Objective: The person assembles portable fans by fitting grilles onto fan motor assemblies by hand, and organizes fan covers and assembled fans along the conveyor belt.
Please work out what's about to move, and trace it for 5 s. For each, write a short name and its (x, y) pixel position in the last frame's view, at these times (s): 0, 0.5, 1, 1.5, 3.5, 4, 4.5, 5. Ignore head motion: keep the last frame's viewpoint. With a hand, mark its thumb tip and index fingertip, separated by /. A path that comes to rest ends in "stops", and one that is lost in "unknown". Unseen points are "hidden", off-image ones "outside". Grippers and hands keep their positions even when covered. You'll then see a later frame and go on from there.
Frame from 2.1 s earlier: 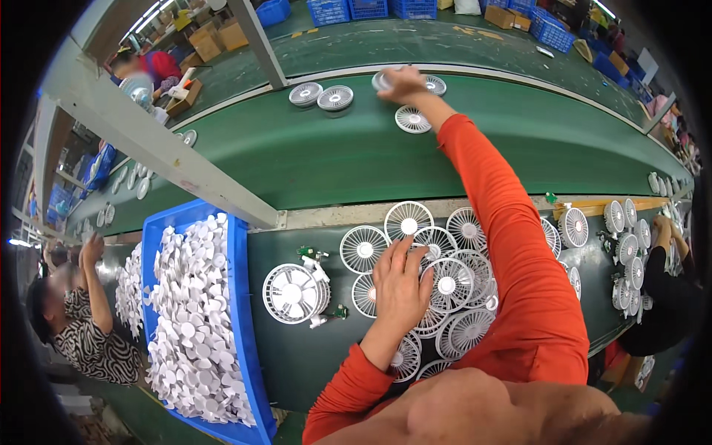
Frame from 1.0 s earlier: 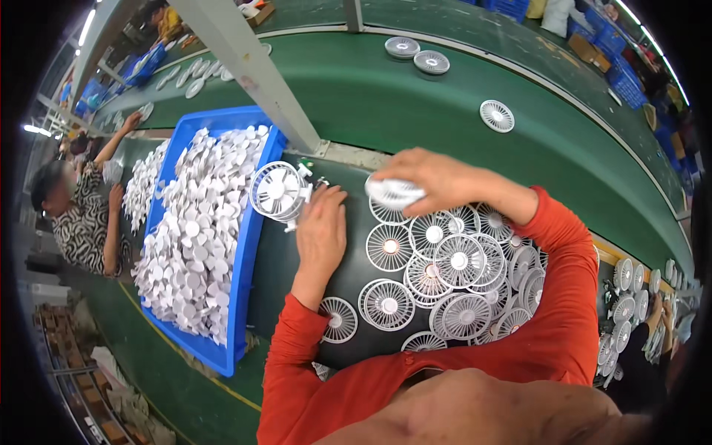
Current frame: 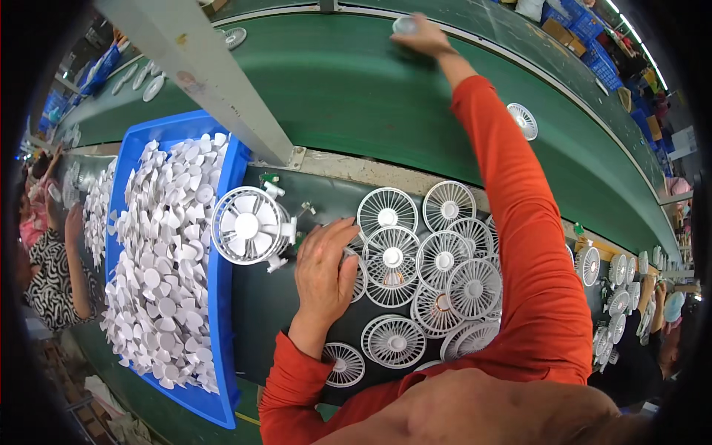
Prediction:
white round fan grille: (406, 27) (507, 83) (507, 139) (440, 355) hidden hidden hidden hidden
white round fan grille: (405, 27) (527, 88) (614, 216) (406, 325) hidden hidden hidden hidden
white round fan grille: (521, 121) (521, 121) (547, 166) (415, 338) hidden hidden hidden hidden
white fan motor assembly: (247, 226) (247, 226) (247, 226) (247, 226) (381, 272) (406, 284) (447, 292) (464, 292)
left hand: (356, 254)/(354, 230) (345, 255)/(342, 233) (337, 238)/(336, 214) (318, 261)/(316, 230) (350, 280)/(377, 239) (411, 322)/(410, 292) (489, 344)/(473, 331) (479, 313)/(468, 278)
right hand: (393, 37)/(411, 14) (494, 98)/(502, 66) (459, 150)/(468, 98) (358, 302)/(345, 262) (411, 306)/(418, 273) (431, 360)/(434, 268) (493, 335)/(460, 274) (470, 349)/(514, 277)

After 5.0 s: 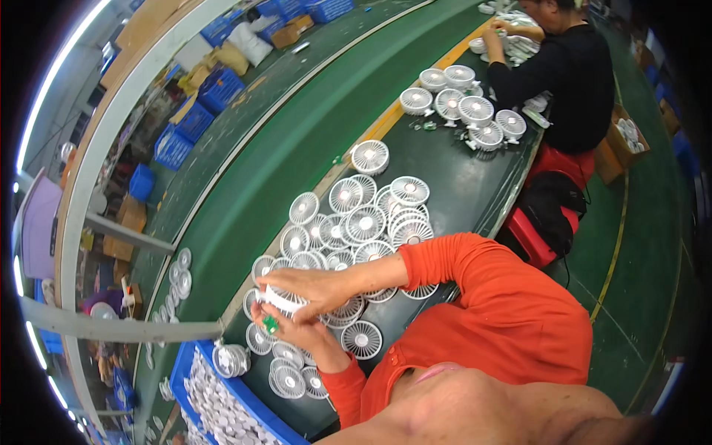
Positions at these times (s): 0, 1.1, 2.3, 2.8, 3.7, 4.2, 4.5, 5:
white fan motor assembly: (285, 300) (319, 266) (314, 293) (324, 283) (397, 174) (416, 158) (419, 152) (419, 152)
assembled white fan head: (416, 100) (416, 100) (410, 97) (431, 82) stops
white round fan grille: hidden hidden hidden hidden hidden (203, 240) (203, 240) (213, 225)
left hand: (260, 312)/(253, 304) (306, 284)/(289, 268) (279, 299)/(289, 278) (288, 287)/(298, 264) (359, 244)/(344, 229) (297, 276)/(287, 261) (307, 297)/(294, 287) (317, 306)/(305, 297)
right hand: (291, 323)/(257, 283) (320, 296)/(299, 251) (400, 113)/(400, 90) (418, 99)/(419, 79) (395, 199)/(379, 157) (406, 156)/(395, 132) (336, 183)/(313, 167) (228, 220)/(216, 210)

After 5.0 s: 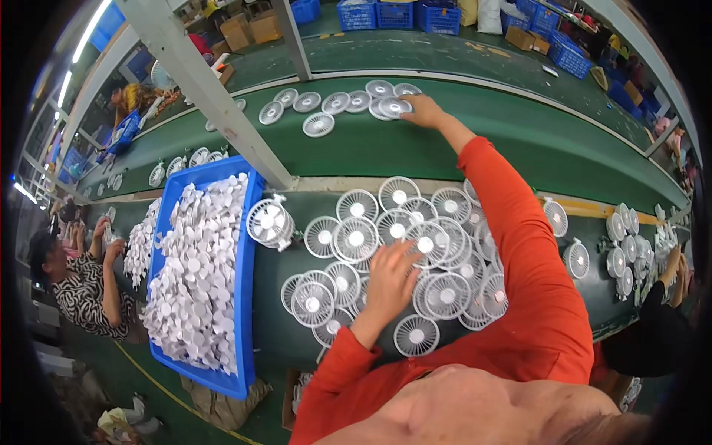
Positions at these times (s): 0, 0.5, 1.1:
white round fan grille: (394, 107) (402, 128) (365, 190)
white round fan grille: (335, 103) (335, 103) (351, 117)
left hand: (417, 271)/(420, 255) (420, 276)/(422, 259) (396, 280)/(394, 260)
right hand: (403, 117)/(400, 98) (394, 124)/(394, 115) (347, 128)/(344, 113)

